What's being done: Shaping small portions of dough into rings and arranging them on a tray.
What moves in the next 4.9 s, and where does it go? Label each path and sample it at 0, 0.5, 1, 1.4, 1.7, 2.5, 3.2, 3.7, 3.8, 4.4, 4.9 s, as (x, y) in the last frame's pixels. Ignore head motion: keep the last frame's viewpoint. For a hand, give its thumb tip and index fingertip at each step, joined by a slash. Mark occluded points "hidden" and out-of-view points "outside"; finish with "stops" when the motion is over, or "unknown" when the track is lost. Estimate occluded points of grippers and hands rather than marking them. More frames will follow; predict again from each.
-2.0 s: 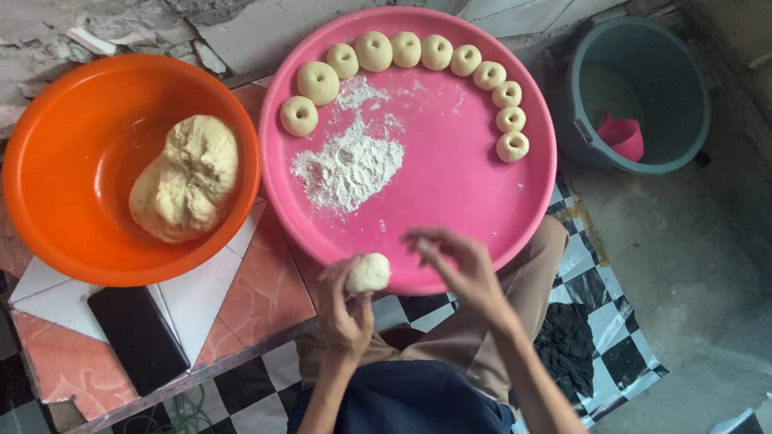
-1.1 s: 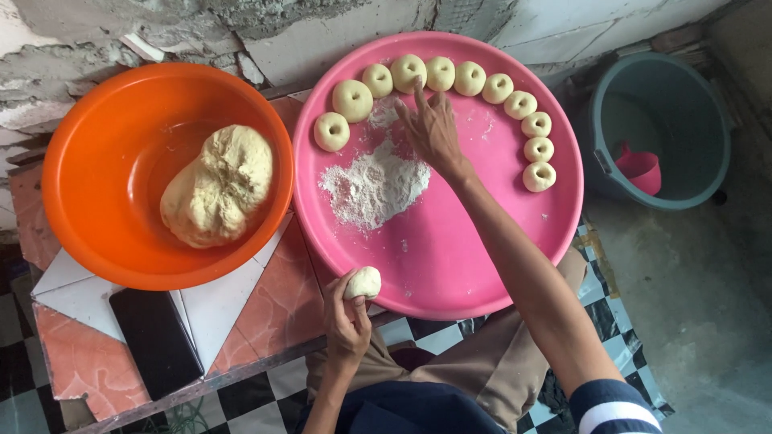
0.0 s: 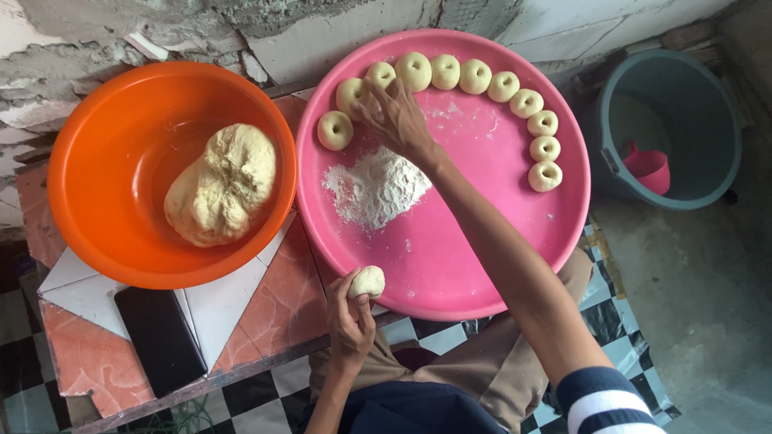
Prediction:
small portion of pale dough: (368, 282) (369, 282) (367, 283) (367, 281) (362, 275) (469, 319) (470, 237) (467, 224) (469, 213) (469, 232) (469, 249)
left hand: (367, 292)/(357, 271) (367, 292)/(357, 271) (366, 291)/(358, 271) (366, 290)/(357, 269) (360, 292)/(350, 264) (470, 340)/(452, 297) (424, 286)/(417, 290) (425, 288)/(417, 303) (429, 289)/(419, 306) (417, 271)/(417, 303) (424, 274)/(419, 308)
right hand: (352, 107)/(360, 79) (411, 88)/(416, 66) (449, 97)/(480, 83) (472, 102)/(501, 92) (435, 204)/(421, 198) (477, 330)/(477, 297) (467, 243)/(467, 233) (426, 240)/(477, 203) (432, 216)/(484, 184) (432, 176)/(476, 138) (435, 281)/(462, 238)

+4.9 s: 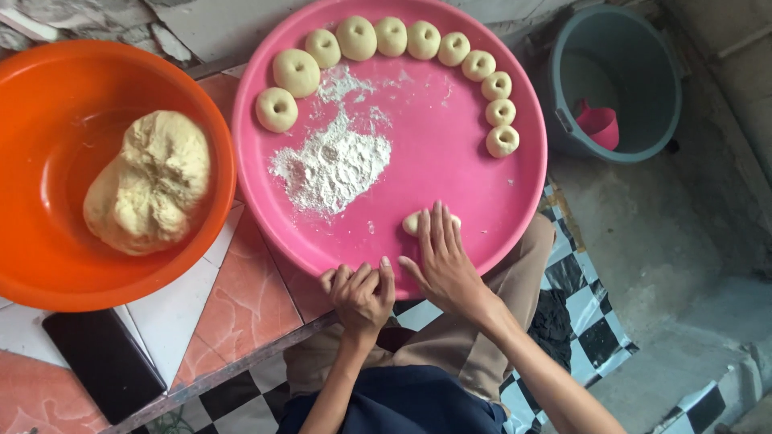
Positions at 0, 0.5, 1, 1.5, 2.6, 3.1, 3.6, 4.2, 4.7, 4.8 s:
small portion of pale dough: (429, 223) (432, 162) (427, 206) (435, 195) (433, 213) (438, 158) (426, 217) (437, 206) (443, 155) (439, 167)
right hand: (398, 260)/(422, 213) (415, 133)/(428, 84) (389, 227)/(424, 179) (389, 200)/(431, 153) (384, 238)/(425, 192) (397, 130)/(433, 90) (393, 250)/(405, 205) (379, 225)/(424, 180) (406, 119)/(445, 79) (400, 147)/(438, 109)

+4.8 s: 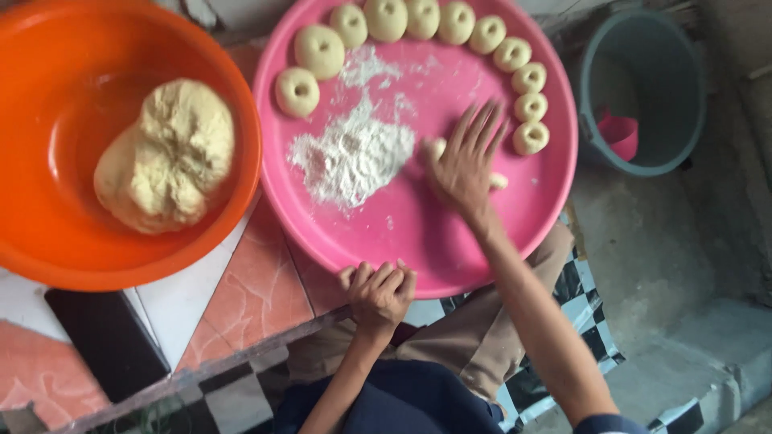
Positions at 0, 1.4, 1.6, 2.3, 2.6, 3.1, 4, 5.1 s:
small portion of pale dough: (464, 165) (461, 157) (458, 180) (453, 202) (458, 187) (456, 188) (456, 186) (447, 225)
left hand: (396, 261)/(399, 287) (393, 263)/(396, 288) (390, 258)/(393, 289) (393, 266)/(391, 296) (397, 263)/(394, 295) (392, 262)/(393, 295) (393, 262)/(390, 295) (384, 263)/(385, 297)
right hand: (426, 139)/(472, 102) (397, 141)/(457, 84) (398, 177)/(450, 129) (385, 216)/(438, 169) (398, 177)/(446, 131) (402, 178)/(447, 138) (408, 166)/(445, 122) (390, 246)/(422, 200)

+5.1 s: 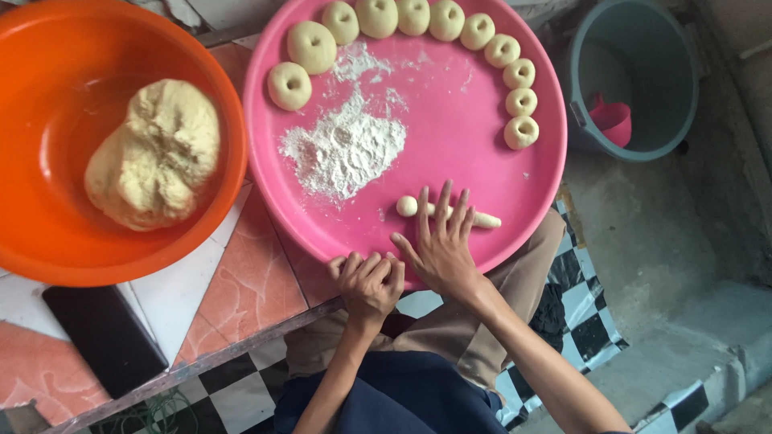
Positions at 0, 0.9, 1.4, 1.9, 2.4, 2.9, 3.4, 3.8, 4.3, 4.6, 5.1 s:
small portion of pale dough: (448, 213) (452, 178) (422, 212) (449, 243) (441, 269) (429, 275) (417, 279) (413, 271) (428, 279) (411, 266) (437, 301)
left hand: (385, 251)/(387, 284) (385, 250)/(388, 281) (378, 244)/(370, 271) (451, 266)/(447, 238) (439, 303)/(426, 250) (419, 307)/(413, 263) (398, 308)/(383, 283) (404, 291)/(385, 259) (417, 304)/(397, 274) (414, 307)/(388, 260) (416, 306)/(419, 274)
right hand: (392, 236)/(422, 190) (400, 157)/(440, 116) (419, 225)/(419, 195) (460, 246)/(451, 227) (476, 255)/(457, 231) (444, 278)/(440, 251) (433, 282)/(433, 262) (421, 306)/(432, 253) (428, 291)/(446, 265) (434, 336)/(434, 255) (422, 333)/(428, 274)

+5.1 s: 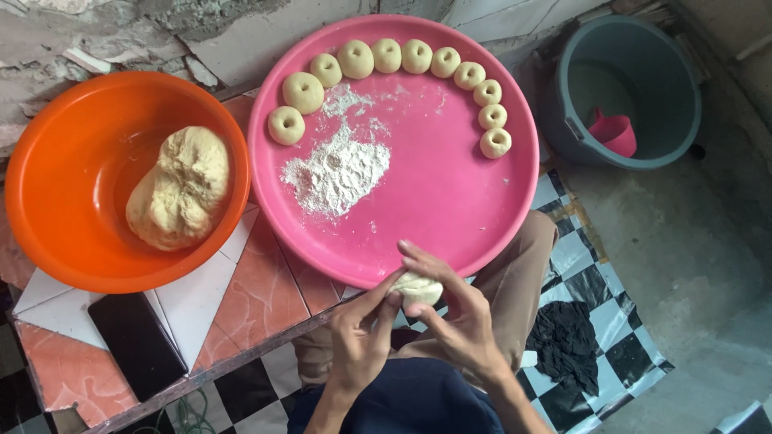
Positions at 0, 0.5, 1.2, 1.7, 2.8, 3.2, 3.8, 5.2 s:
small portion of pale dough: (416, 291) (421, 308) (418, 306) (416, 289) (413, 283) (404, 283) (425, 306) (413, 279)
left hand: (400, 299)/(401, 270) (404, 305)/(385, 249) (400, 305)/(395, 289) (401, 308)/(392, 275) (398, 305)/(362, 251) (379, 254)/(416, 229) (436, 311)/(427, 251) (380, 258)/(404, 220)
right hand: (401, 318)/(404, 265) (407, 350)/(412, 263) (406, 345)/(414, 278) (419, 298)/(423, 251) (411, 293)/(409, 262) (410, 315)/(391, 268) (448, 276)/(413, 210) (410, 274)/(411, 194)

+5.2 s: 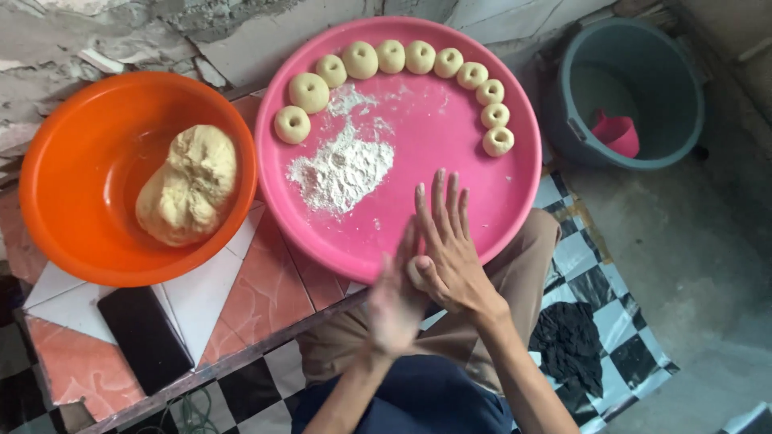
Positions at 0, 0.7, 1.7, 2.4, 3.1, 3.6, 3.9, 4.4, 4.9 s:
small portion of pale dough: (417, 272) hidden (413, 269) (409, 271) (407, 289) (399, 300) (397, 300) (400, 301) (397, 308)
left hand: (385, 252)/(409, 216) (419, 261)/(441, 254) (391, 256)/(402, 212) (362, 240)/(394, 199) (372, 251)/(427, 227) (353, 263)/(416, 245) (346, 270)/(407, 247) (340, 265)/(417, 232) (318, 286)/(419, 228)
right hand: (414, 266)/(415, 188) (410, 248)/(412, 178) (416, 274)/(410, 206) (409, 271)/(402, 191) (420, 323)/(430, 286) (434, 330)/(441, 308) (420, 329)/(422, 311) (416, 328)/(413, 308) (417, 337)/(416, 316)

